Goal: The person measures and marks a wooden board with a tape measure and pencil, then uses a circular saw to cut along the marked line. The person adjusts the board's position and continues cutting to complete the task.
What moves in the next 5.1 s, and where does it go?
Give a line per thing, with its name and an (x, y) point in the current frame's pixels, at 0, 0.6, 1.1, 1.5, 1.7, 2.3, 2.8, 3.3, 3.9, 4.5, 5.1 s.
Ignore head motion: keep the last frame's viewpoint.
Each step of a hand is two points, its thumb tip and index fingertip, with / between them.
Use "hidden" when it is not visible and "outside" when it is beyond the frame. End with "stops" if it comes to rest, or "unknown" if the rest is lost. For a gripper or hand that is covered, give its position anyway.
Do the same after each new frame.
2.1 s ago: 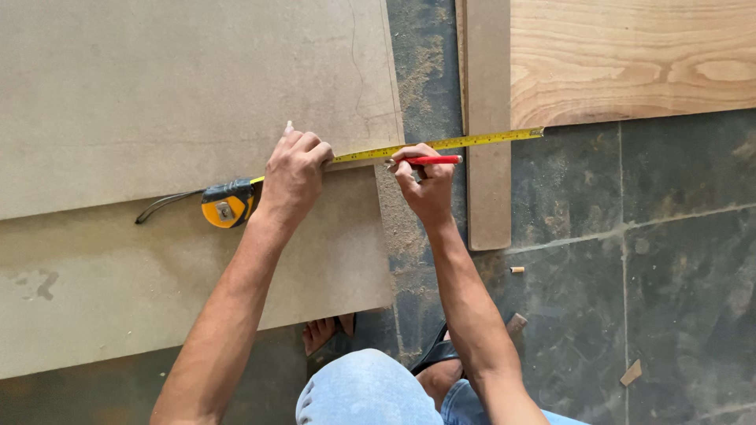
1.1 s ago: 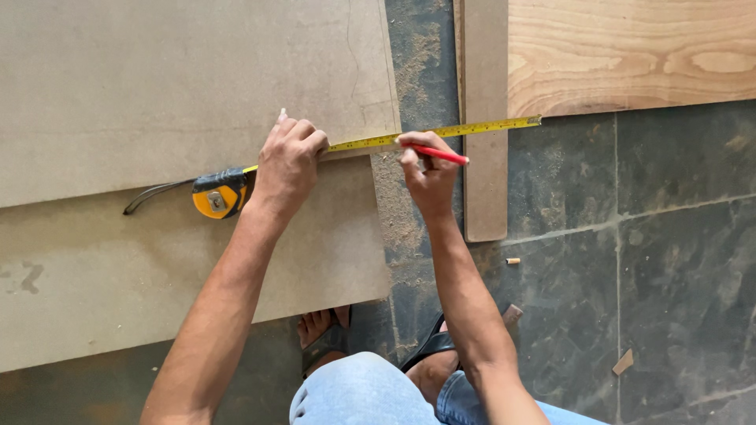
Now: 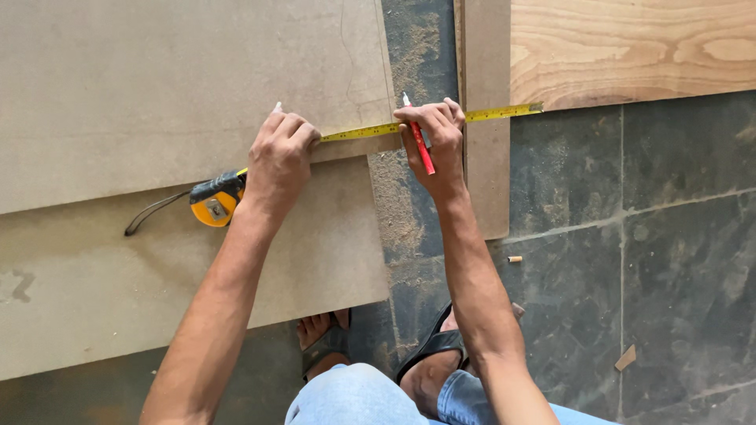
red pencil: (419, 135) (420, 135) (419, 134) (419, 135) (420, 136) (420, 136) (420, 136) (420, 137) (419, 137) (443, 142) (426, 148)
right hand: (403, 123)/(399, 113) (403, 122)/(400, 114) (402, 123)/(399, 115) (403, 125)/(400, 116) (404, 125)/(400, 116) (404, 125)/(399, 117) (404, 125)/(400, 116) (403, 125)/(401, 117) (409, 126)/(401, 116) (435, 122)/(425, 109) (399, 146)/(393, 139)

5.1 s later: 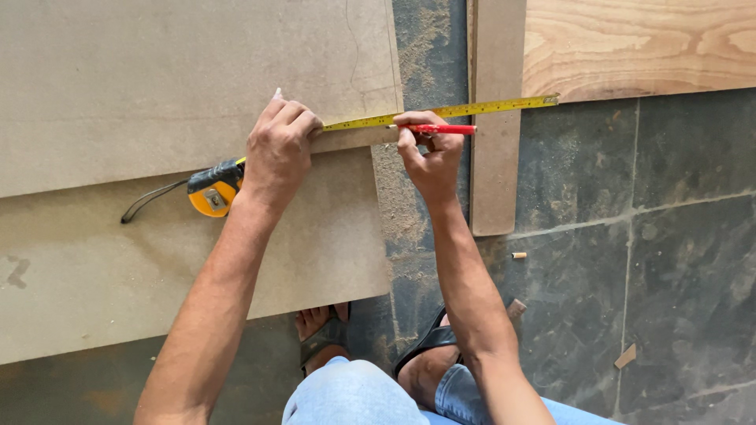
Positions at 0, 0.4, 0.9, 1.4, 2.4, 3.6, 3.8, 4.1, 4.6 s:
red pencil: (433, 129) (426, 126) (425, 128) (424, 130) (426, 129) (425, 128) (440, 130) (450, 134) (469, 99)
left hand: (310, 125)/(317, 127) (311, 125)/(317, 128) (312, 126)/(315, 127) (311, 126)/(315, 128) (309, 126)/(315, 127) (309, 123)/(314, 125) (309, 124)/(313, 125) (299, 121)/(309, 125) (158, 177)/(153, 173)
right hand: (404, 127)/(398, 119) (397, 126)/(394, 119) (397, 128)/(394, 117) (398, 129)/(393, 120) (396, 128)/(392, 118) (399, 129)/(392, 120) (411, 129)/(406, 120) (421, 127)/(418, 119) (443, 78)/(438, 64)

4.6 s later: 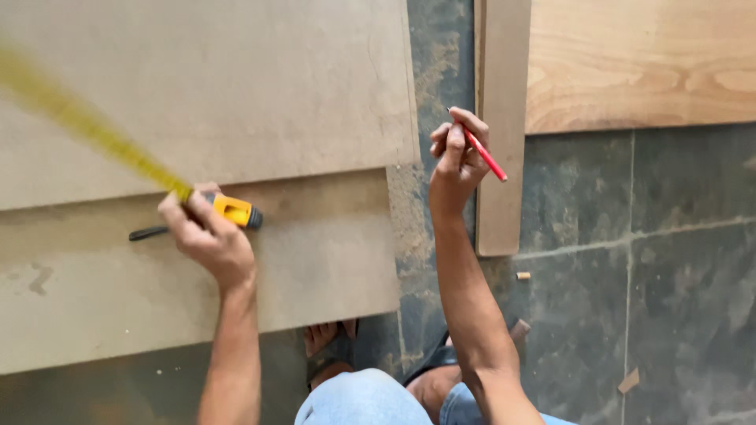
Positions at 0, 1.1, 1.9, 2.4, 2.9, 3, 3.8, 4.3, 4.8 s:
yellow and black tape measure: (233, 211) outside outside outside outside outside outside outside outside
red pencil: (477, 145) outside outside outside outside outside outside outside outside
left hand: (197, 195)/(193, 191) outside outside outside outside outside outside outside outside
right hand: (456, 127)/(452, 115) outside outside outside outside outside outside outside outside

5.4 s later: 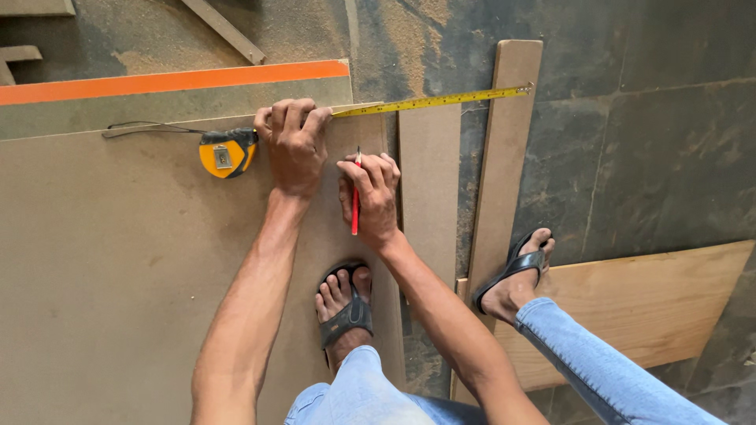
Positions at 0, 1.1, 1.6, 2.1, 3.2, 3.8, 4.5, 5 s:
red pencil: (357, 194) (402, 118) (402, 121) (409, 119) (425, 132) (434, 122) (422, 120) (405, 132)
right hand: (342, 180)/(342, 164) (401, 117)/(384, 96) (395, 107)/(381, 95) (401, 98)/(389, 88) (410, 121)/(413, 107) (411, 117)/(411, 107) (400, 120)/(396, 110) (380, 125)/(377, 115)

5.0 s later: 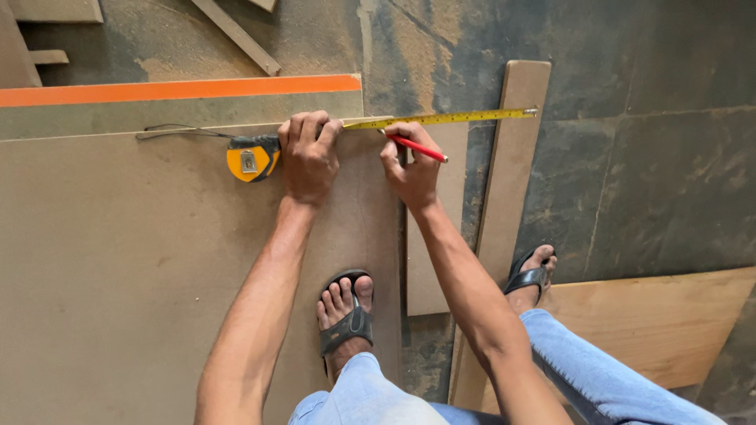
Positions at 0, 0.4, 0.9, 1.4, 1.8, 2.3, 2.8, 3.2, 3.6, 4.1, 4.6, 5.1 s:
red pencil: (415, 146) (409, 145) (410, 144) (409, 146) (408, 145) (409, 144) (410, 145) (410, 145) (410, 145) (430, 167) (410, 146) (410, 144)
right hand: (391, 139)/(389, 129) (385, 136)/(385, 128) (386, 136)/(384, 127) (386, 137)/(383, 129) (387, 139)/(384, 131) (386, 139)/(383, 131) (387, 140)/(383, 133) (388, 139)/(384, 131) (387, 140)/(384, 130) (412, 144)/(410, 132) (404, 131)/(400, 116) (403, 127)/(393, 117)

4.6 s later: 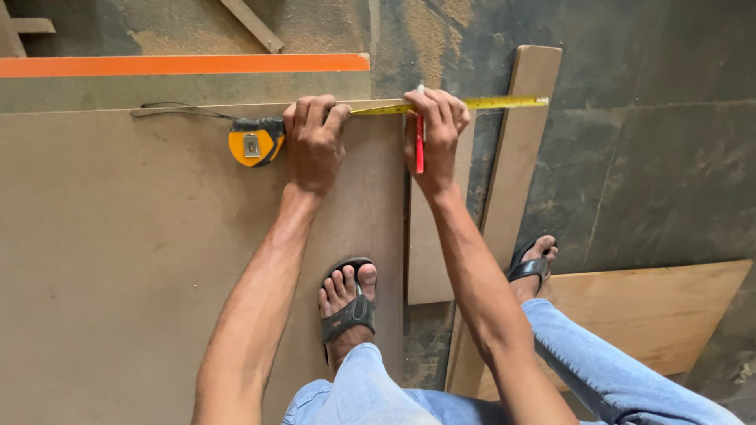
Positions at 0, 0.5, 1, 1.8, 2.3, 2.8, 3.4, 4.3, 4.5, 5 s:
red pencil: (421, 130) (420, 128) (420, 128) (417, 129) (417, 130) (418, 130) (411, 154) (421, 134) stops
right hand: (414, 114)/(412, 98) (413, 110)/(404, 99) (410, 108)/(402, 97) (409, 109)/(400, 98) (409, 109)/(399, 99) (409, 110)/(400, 101) (394, 132)/(392, 119) (412, 119)/(411, 103) (405, 115)/(398, 103) (405, 115)/(401, 105)

